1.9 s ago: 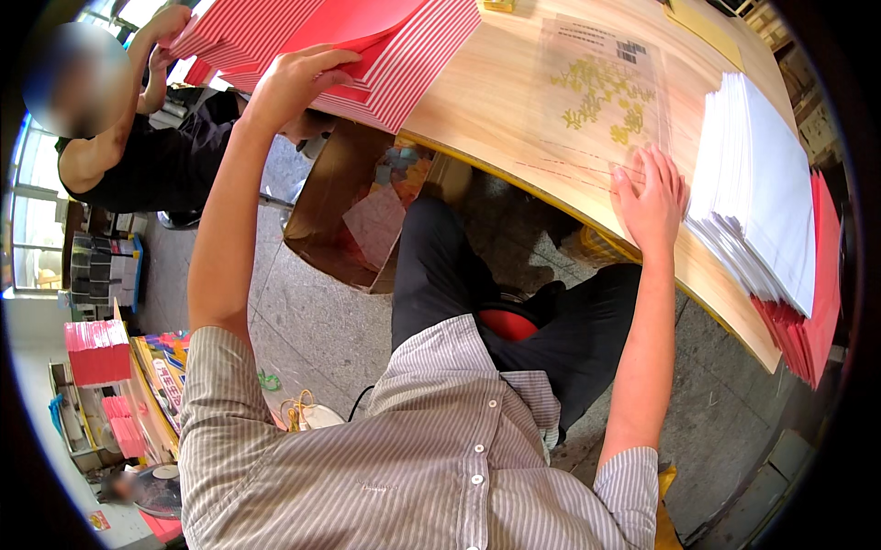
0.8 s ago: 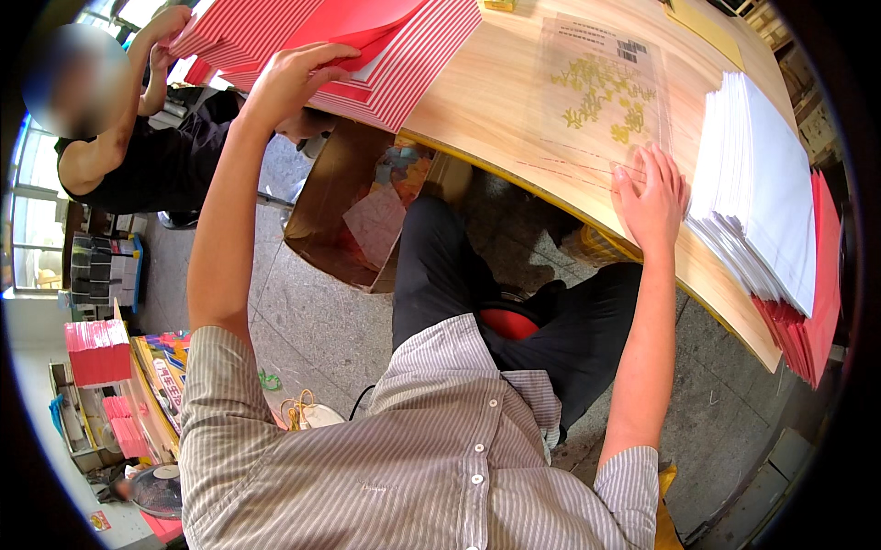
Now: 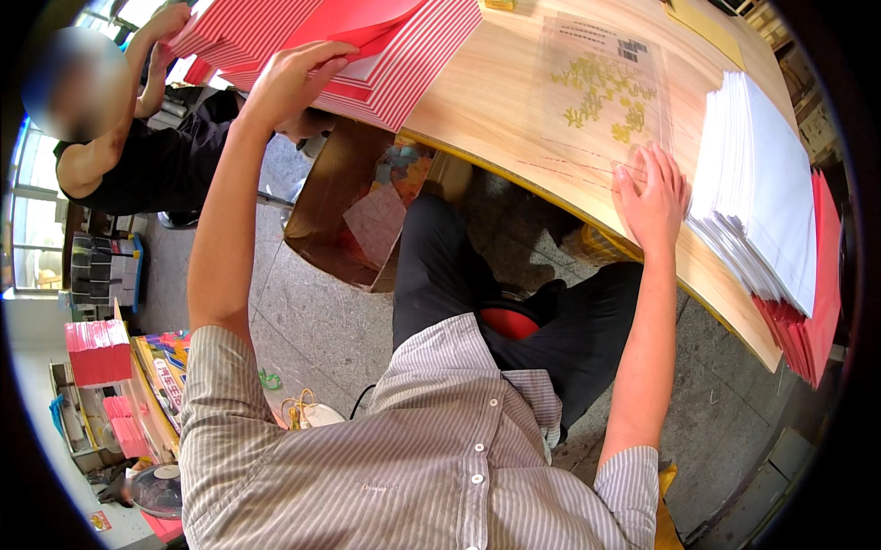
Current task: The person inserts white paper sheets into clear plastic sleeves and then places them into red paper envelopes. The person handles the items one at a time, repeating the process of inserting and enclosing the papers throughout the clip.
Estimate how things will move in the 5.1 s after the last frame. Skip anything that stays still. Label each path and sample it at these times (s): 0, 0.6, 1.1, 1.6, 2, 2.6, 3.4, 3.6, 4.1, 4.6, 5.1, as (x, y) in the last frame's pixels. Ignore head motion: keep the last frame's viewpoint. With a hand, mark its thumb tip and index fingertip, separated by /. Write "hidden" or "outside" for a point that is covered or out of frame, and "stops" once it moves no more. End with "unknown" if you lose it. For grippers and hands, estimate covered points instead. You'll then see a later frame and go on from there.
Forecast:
bunch of red paper sheets: (352, 16) (362, 15) (370, 7) outside outside (559, 109) (576, 124) (570, 119) (577, 127) (553, 254) (570, 307)
left hand: (340, 62)/(351, 47) (352, 57)/(353, 24) (343, 55)/(346, 36) (354, 45)/(350, 33) (261, 19)/outside (431, 60)/(440, 51) (482, 75)/(486, 64) (483, 106)/(485, 90) (499, 111)/(499, 87) (468, 197)/(476, 162) (539, 217)/(542, 209)

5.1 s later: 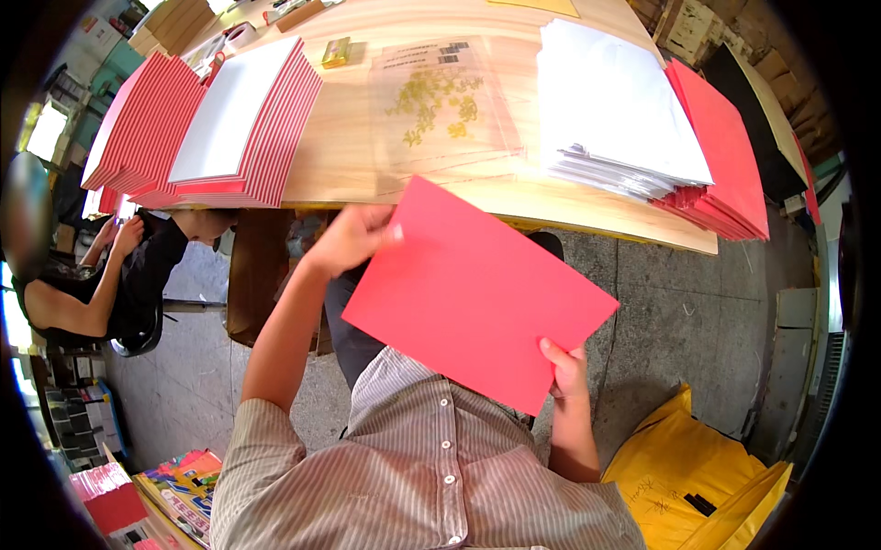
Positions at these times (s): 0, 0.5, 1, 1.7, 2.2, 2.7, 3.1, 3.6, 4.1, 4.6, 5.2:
bunch of red paper sheets: (476, 293) (501, 309) (497, 302) (512, 301) (528, 292) (527, 292) (526, 297) (528, 294) (527, 291) (520, 285) (522, 284)
clear plastic sleeve with gold print: (438, 107) (439, 106) (437, 113) (420, 141) (409, 150) stops
left hand: (407, 229)/(411, 222) (418, 172)/(418, 158) (419, 185)/(417, 182) (434, 215)/(444, 205) (424, 231)/(436, 219) (430, 236)/(436, 227) (431, 237)/(436, 231) (415, 243)/(433, 231) (418, 249)/(434, 237) (413, 262)/(418, 241) (418, 266)/(410, 235)
right hand: (542, 341)/(545, 318) (565, 361)/(566, 340) (565, 353)/(565, 331) (577, 351)/(576, 330) (587, 344)/(585, 324) (574, 348)/(574, 327) (573, 353)/(573, 335) (575, 349)/(573, 332) (569, 349)/(570, 331) (574, 345)/(575, 323) (581, 342)/(585, 319)

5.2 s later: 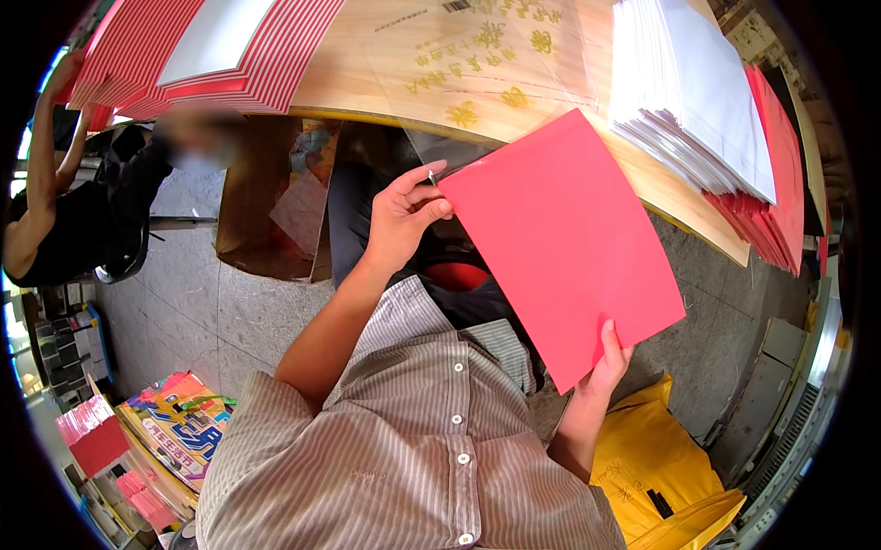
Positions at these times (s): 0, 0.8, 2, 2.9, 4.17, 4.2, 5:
bunch of red paper sheets: (564, 245) (564, 241) (538, 245) (526, 254) (526, 222) (523, 221) (516, 160)
clear plastic sleeve with gold print: (465, 69) (469, 67) (455, 73) (442, 75) (500, 113) (499, 111) (507, 134)
left hand: (448, 201)/(443, 163) (436, 192)/(436, 166) (465, 196)/(468, 193) (500, 191)/(516, 188) (483, 223)/(498, 217) (480, 218)/(496, 213) (500, 244)/(501, 230)
right hand: (609, 322)/(616, 297) (607, 318)/(614, 296) (578, 322)/(581, 298) (567, 331)/(570, 307) (567, 303)/(564, 282) (568, 304)/(563, 283) (544, 257)/(538, 247)

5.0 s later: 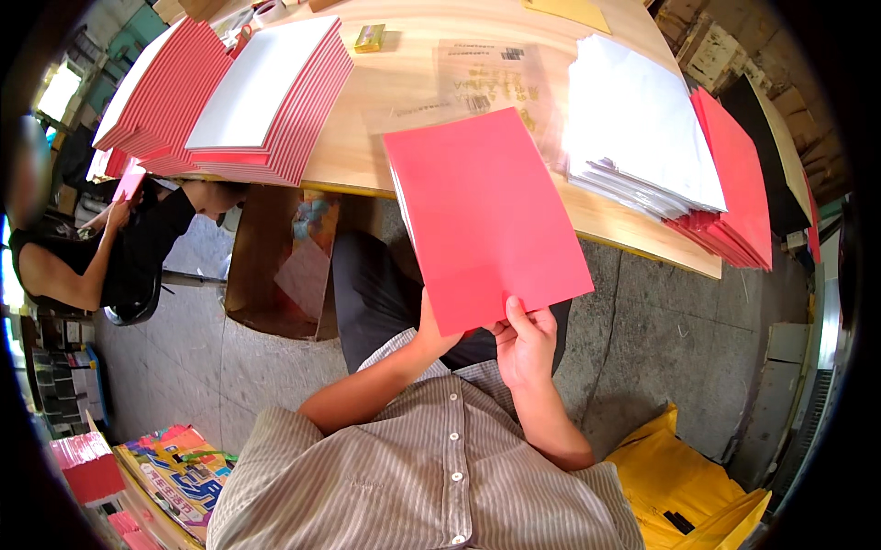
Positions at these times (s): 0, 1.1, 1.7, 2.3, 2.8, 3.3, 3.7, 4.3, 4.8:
bunch of red paper sheets: (487, 220) (462, 142) (457, 152) (451, 152) (450, 152) stops
clear plastic sleeve with gold print: (479, 199) (462, 145) (458, 158) (451, 158) stops
thin adhesive backing strip: hidden hidden hidden hidden hidden hidden (436, 256) (292, 304) (269, 277)
left hand: (480, 291)/(481, 280) (452, 226)/(462, 214) (404, 231)/(420, 230) (491, 254)/(501, 240) (501, 245)/(506, 237) (493, 246)/(504, 243) (414, 293)/(415, 294) (284, 286)/(284, 282) (265, 265)/(252, 237)
right hand: (516, 297)/(511, 290) (474, 189)/(484, 174) (540, 242)/(527, 238) (510, 241)/(503, 236) (525, 232)/(511, 235) (515, 232)/(504, 232) (525, 227)/(517, 231) (539, 223)/(531, 226) (535, 226)/(525, 229)

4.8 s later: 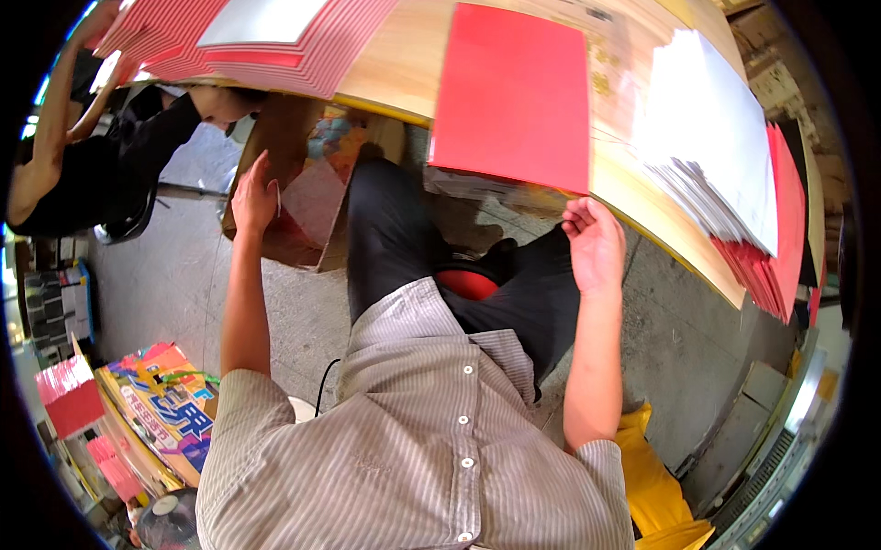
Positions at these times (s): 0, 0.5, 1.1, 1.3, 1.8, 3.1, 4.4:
left hand: (274, 183)/(264, 151) (236, 157)/(234, 130) (441, 173)/(451, 164) (441, 172)/(452, 165) (446, 157)/(446, 144) (454, 139)/(461, 147) (448, 130)/(458, 118)
right hand: (594, 202)/(583, 203) (593, 197)/(582, 198) (600, 215)/(597, 212) (554, 215)/(572, 183) (572, 181)/(577, 181) (473, 186)/(481, 159) (562, 154)/(543, 160)

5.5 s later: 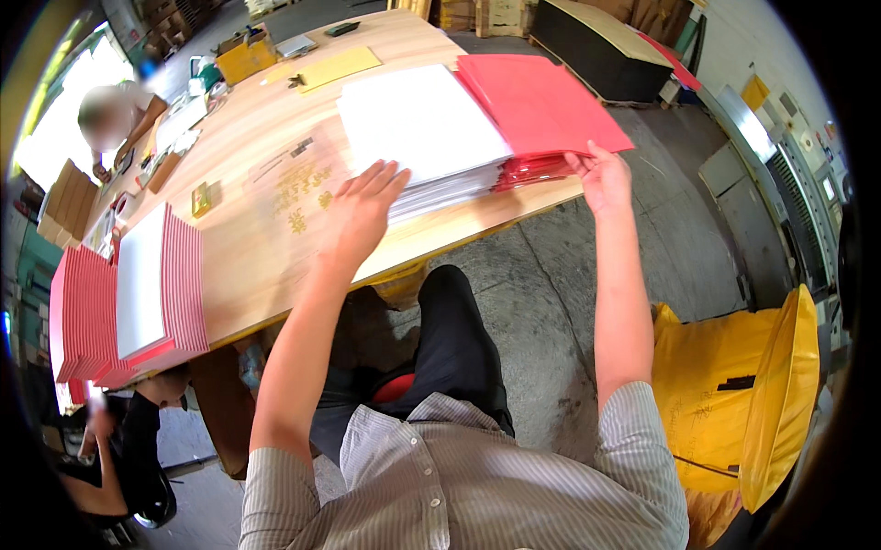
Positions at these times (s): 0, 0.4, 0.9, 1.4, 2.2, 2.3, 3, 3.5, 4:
bunch of red paper sheets: (540, 104) (539, 105) (531, 99) (516, 100) stops
clear plastic sleeve with gold print: (540, 104) (539, 105) (531, 99) (516, 100) stops
left hand: (378, 198)/(404, 173) (382, 196)/(395, 174) (392, 221)/(385, 180) (322, 294)/(301, 263) (215, 330)/(189, 305) (165, 335)/(150, 316) (161, 335)/(157, 316) (156, 335)/(155, 317) (153, 335)/(156, 316)
right hand: (593, 138)/(591, 131) (592, 144)/(583, 154) (566, 150)/(572, 130) (366, 277)/(356, 252) (328, 256)/(328, 217) (326, 257)/(324, 215) (332, 248)/(333, 217) stops

